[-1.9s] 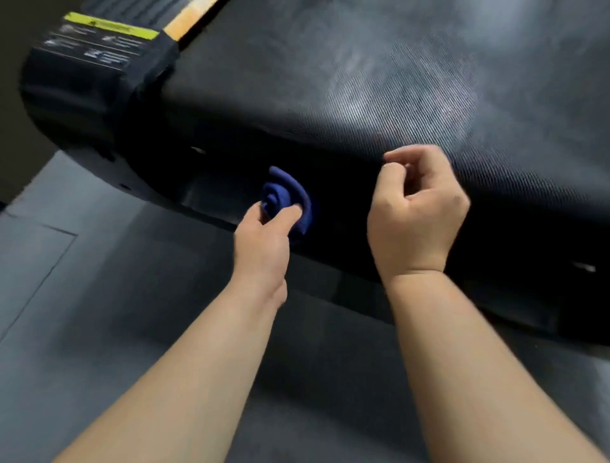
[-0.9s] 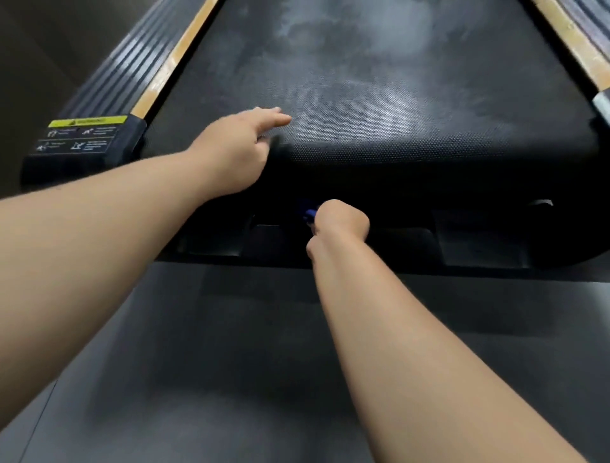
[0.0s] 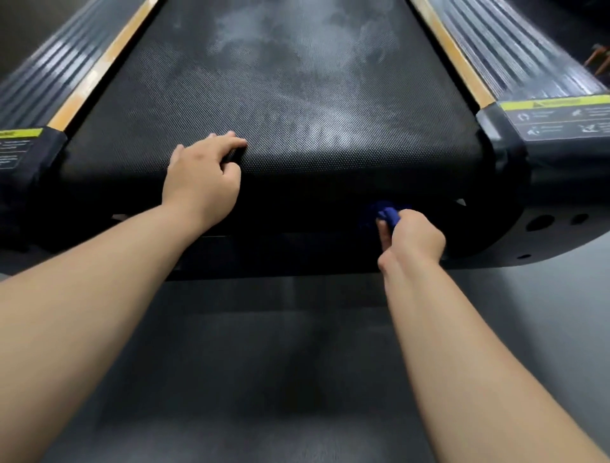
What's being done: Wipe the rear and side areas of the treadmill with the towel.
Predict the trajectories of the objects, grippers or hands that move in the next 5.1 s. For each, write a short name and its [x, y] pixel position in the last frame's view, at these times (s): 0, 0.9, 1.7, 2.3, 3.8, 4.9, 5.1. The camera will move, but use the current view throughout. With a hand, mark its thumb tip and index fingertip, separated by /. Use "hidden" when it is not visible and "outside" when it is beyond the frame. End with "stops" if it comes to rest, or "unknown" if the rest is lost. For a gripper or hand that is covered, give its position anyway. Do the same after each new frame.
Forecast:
blue towel: [384, 215] [383, 223] [422, 217] [423, 215] [396, 126] [380, 97] [405, 64]
left hand: [225, 164]/[244, 138] [313, 159]/[336, 133] [331, 146]/[344, 129] [331, 147]/[343, 129] [295, 134]/[301, 123] [280, 102]/[274, 89] [281, 101]/[276, 86]
right hand: [386, 220]/[390, 211] [390, 215]/[399, 211] [423, 212]/[425, 209] [435, 221]/[428, 220] [398, 143]/[388, 127] [385, 106]/[384, 94] [419, 64]/[408, 59]

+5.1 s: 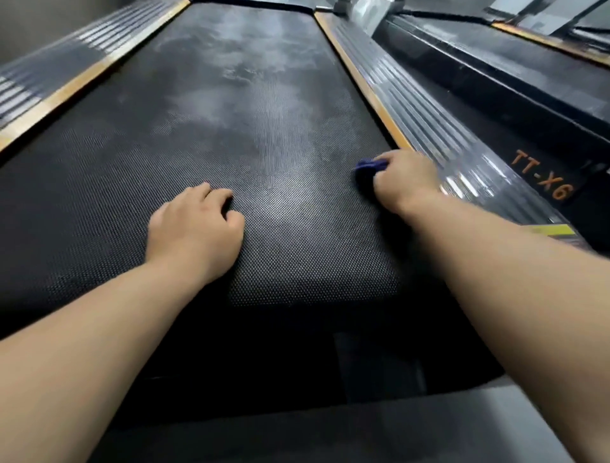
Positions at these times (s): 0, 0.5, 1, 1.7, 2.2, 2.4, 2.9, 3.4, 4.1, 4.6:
blue towel: [370, 169] [359, 184] [313, 226] [141, 193] [74, 241] [129, 230] [153, 260] [143, 286] [189, 291] [199, 283]
left hand: [232, 204]/[228, 183] [225, 215]/[241, 200] [206, 259]/[217, 199] [144, 197]/[155, 181] [95, 248]/[75, 216] [120, 184]/[136, 196] [110, 228]/[118, 218] [44, 167]/[62, 168] [120, 201]/[108, 161] [139, 245]/[113, 169]
right hand: [384, 172]/[372, 164] [376, 193]/[358, 180] [331, 237]/[306, 216] [267, 211]/[268, 196] [255, 208]/[257, 205] [205, 213]/[212, 195] [193, 237]/[188, 224] [149, 265]/[182, 246] [182, 235]/[173, 240] [231, 270]/[215, 254]

